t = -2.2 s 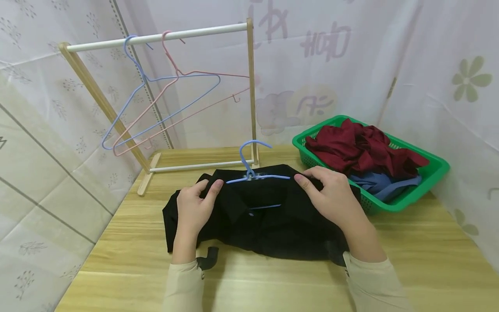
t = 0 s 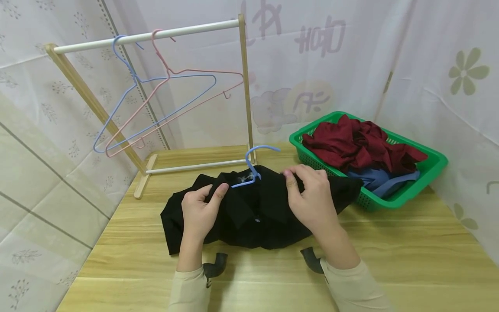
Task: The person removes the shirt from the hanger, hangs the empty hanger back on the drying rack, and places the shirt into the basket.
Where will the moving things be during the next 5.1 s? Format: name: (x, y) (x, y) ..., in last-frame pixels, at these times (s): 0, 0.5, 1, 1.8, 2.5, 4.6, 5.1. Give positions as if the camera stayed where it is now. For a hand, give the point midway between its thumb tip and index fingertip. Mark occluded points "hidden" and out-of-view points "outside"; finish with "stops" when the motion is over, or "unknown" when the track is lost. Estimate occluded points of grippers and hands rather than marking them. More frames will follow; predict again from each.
black shirt: (256, 215) (255, 215) (254, 213) (251, 213) (250, 213) (246, 206) (245, 212)
blue plastic hanger: (253, 181) (244, 183) (242, 180) (246, 183) (244, 185) (251, 171) (249, 170)
left hand: (225, 198) (216, 200) (212, 198) (218, 199) (218, 199) unknown
right hand: (294, 172) (307, 168) (309, 172) (292, 180) (287, 176) (308, 178) (304, 178)

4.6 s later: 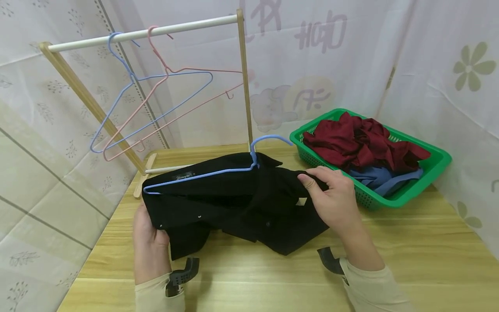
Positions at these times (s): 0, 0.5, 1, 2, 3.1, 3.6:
black shirt: (246, 206) (245, 213) (251, 215) (253, 220) stops
blue plastic hanger: (251, 171) (249, 169) (239, 177) (242, 182) (228, 180) (195, 180)
right hand: (310, 177) (305, 178) (298, 181) (275, 182) (281, 183) (289, 182)

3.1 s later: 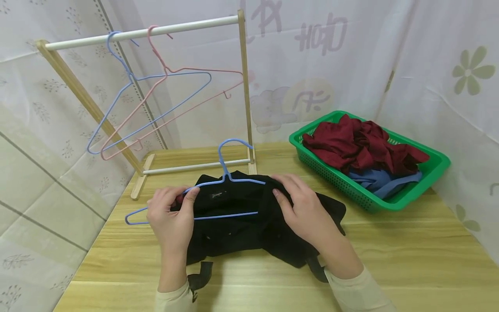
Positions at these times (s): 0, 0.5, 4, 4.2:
blue plastic hanger: (227, 182) (194, 181) (85, 71) hidden
left hand: (203, 189) (170, 192) (63, 79) unknown
right hand: (281, 185) (289, 184) (289, 199) unknown

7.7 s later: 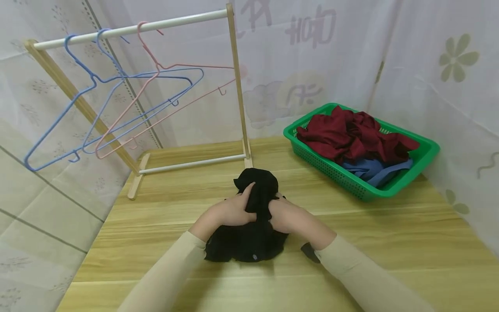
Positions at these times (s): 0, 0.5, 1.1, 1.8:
black shirt: (253, 224) (263, 239) (260, 232) hidden
left hand: (267, 199) (264, 214) (259, 229) unknown

